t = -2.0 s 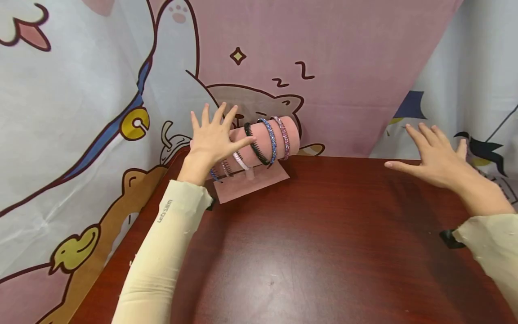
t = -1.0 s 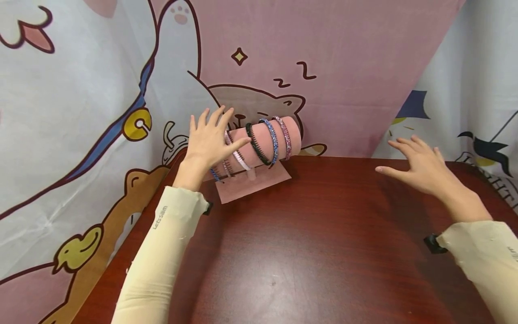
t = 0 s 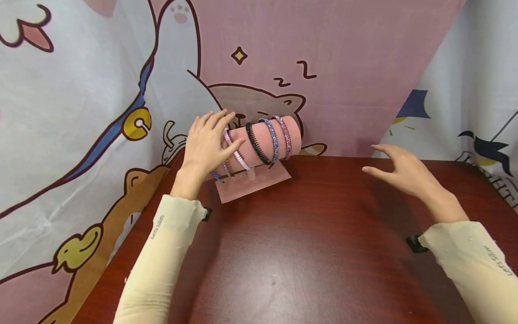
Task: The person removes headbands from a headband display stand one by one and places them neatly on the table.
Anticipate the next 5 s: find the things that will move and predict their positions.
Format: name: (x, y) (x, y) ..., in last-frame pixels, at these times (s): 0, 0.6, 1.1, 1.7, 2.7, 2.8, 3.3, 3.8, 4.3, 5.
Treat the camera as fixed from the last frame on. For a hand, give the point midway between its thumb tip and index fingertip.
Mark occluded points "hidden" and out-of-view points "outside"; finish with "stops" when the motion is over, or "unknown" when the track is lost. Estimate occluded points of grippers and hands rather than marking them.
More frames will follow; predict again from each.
left hand: (244, 126) (237, 135) (222, 140) (210, 143) (205, 149) stops
right hand: (374, 158) (362, 158) (350, 159) (345, 158) (329, 158) (325, 159) (313, 158) (305, 156) (298, 155) (295, 155)

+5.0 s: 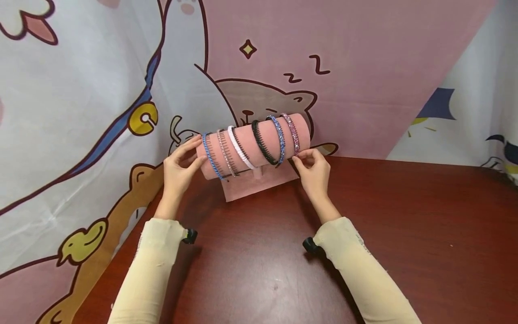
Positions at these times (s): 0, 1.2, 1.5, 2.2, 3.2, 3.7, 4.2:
pink rhinestone headband: (295, 132) (309, 125) (312, 124) (319, 122) (329, 120) (332, 121) (336, 127)
right hand: (303, 156) (320, 150) (322, 148) (326, 147) (342, 151) (348, 154) (354, 158)

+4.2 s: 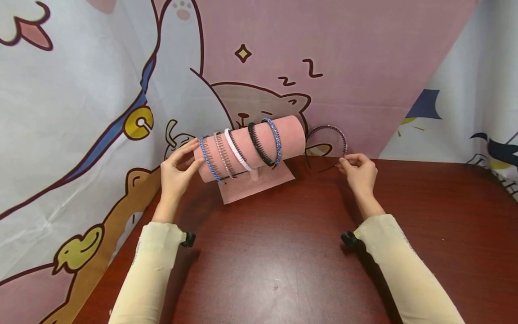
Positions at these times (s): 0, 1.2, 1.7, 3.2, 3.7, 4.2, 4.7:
pink rhinestone headband: (329, 128) (334, 137) (336, 142) (333, 159) stops
right hand: (348, 158) (357, 166) (360, 168) (361, 174) (362, 173) (365, 172) (367, 171)

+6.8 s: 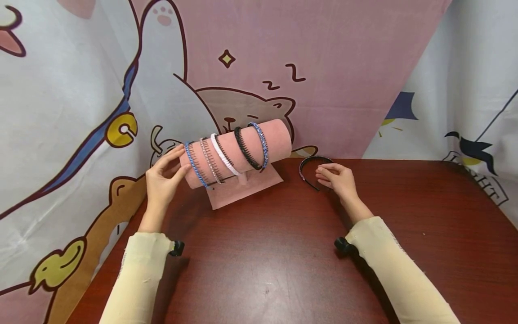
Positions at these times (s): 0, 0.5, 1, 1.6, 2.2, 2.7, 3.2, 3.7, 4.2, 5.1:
blue rhinestone headband: (264, 141) (264, 141) (264, 141) (264, 141) (264, 141) (264, 142) (263, 141) (267, 139) (271, 136) (279, 131)
right hand: (325, 168) (314, 168) (299, 165) (283, 163) (273, 163) (271, 164) (274, 163) (279, 162) (284, 159) (296, 151)

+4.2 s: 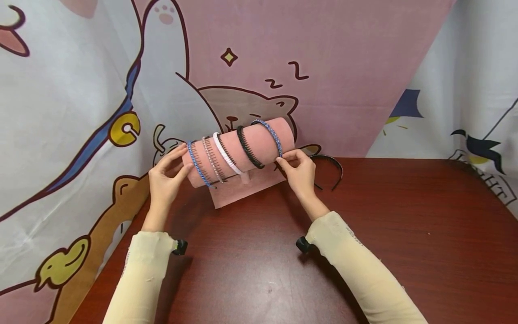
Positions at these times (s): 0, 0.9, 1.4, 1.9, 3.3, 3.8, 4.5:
blue rhinestone headband: (274, 135) (282, 129) (302, 126) (313, 124) (326, 129) (334, 134) (343, 136)
right hand: (286, 158) (299, 150) (308, 147) (321, 148) (351, 156) (360, 159) (368, 163)

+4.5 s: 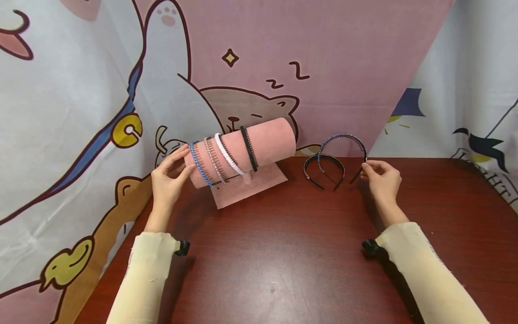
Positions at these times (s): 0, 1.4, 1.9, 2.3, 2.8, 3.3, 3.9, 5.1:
blue rhinestone headband: (344, 136) (366, 145) (370, 148) (369, 151) (368, 155) (367, 155) (360, 156) (360, 156)
right hand: (370, 163) (393, 172) (397, 175) (396, 176) (395, 177) (396, 176) (398, 174) (369, 160)

